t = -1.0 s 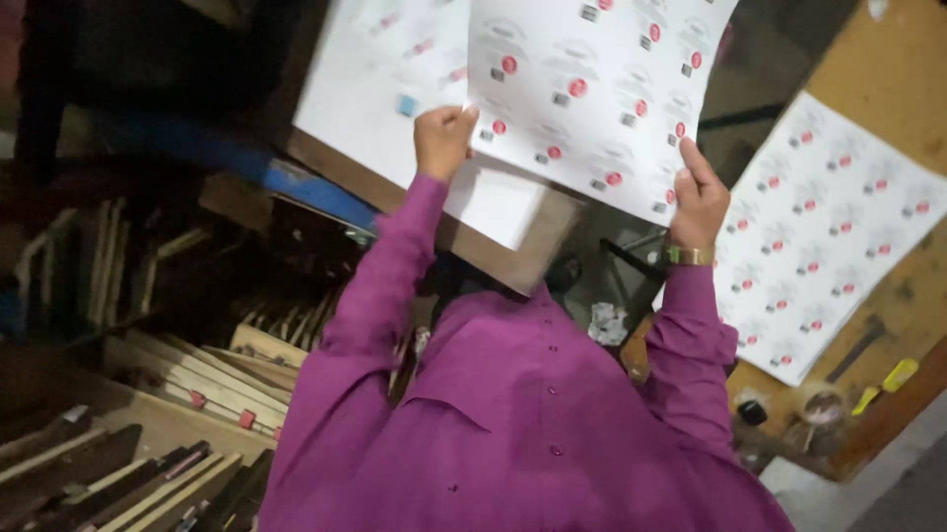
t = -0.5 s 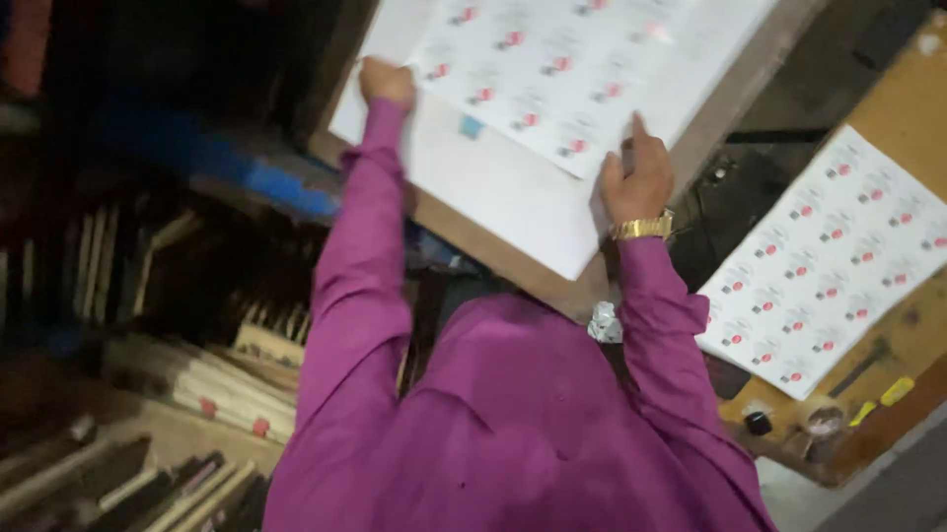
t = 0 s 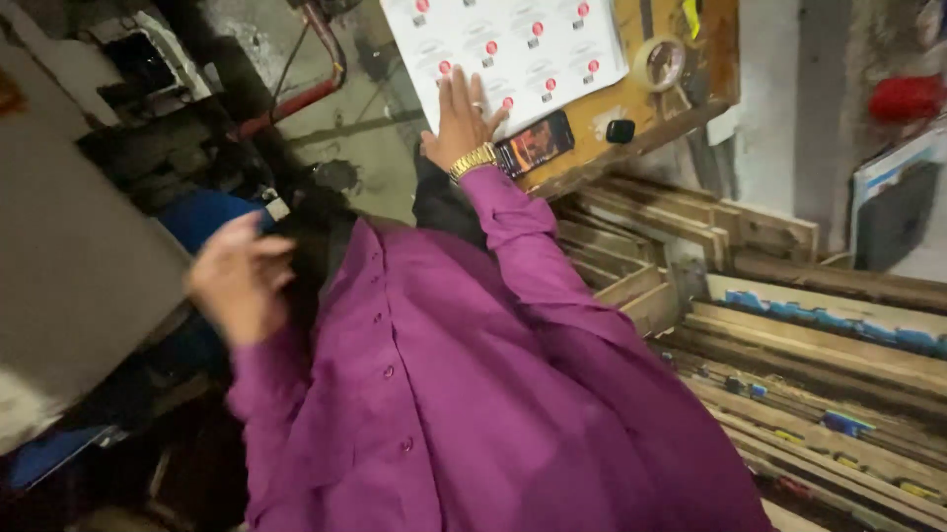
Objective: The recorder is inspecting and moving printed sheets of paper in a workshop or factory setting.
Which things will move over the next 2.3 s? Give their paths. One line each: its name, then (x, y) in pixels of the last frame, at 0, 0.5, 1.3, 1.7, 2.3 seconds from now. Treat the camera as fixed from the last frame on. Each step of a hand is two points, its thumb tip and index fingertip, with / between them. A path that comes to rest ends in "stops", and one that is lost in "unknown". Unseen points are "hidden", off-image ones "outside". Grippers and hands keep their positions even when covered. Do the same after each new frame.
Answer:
white sheet printed with red labels: (503, 44) (476, 60) (212, 52) outside hidden
left hand: (234, 229)/(246, 220) (402, 140)/(411, 144) (153, 211)/(169, 200) outside outside
right hand: (425, 137)/(441, 69) (409, 125)/(416, 75) (378, 49)/(346, 32) (152, 77)/(125, 30) (357, 99)/(338, 43)

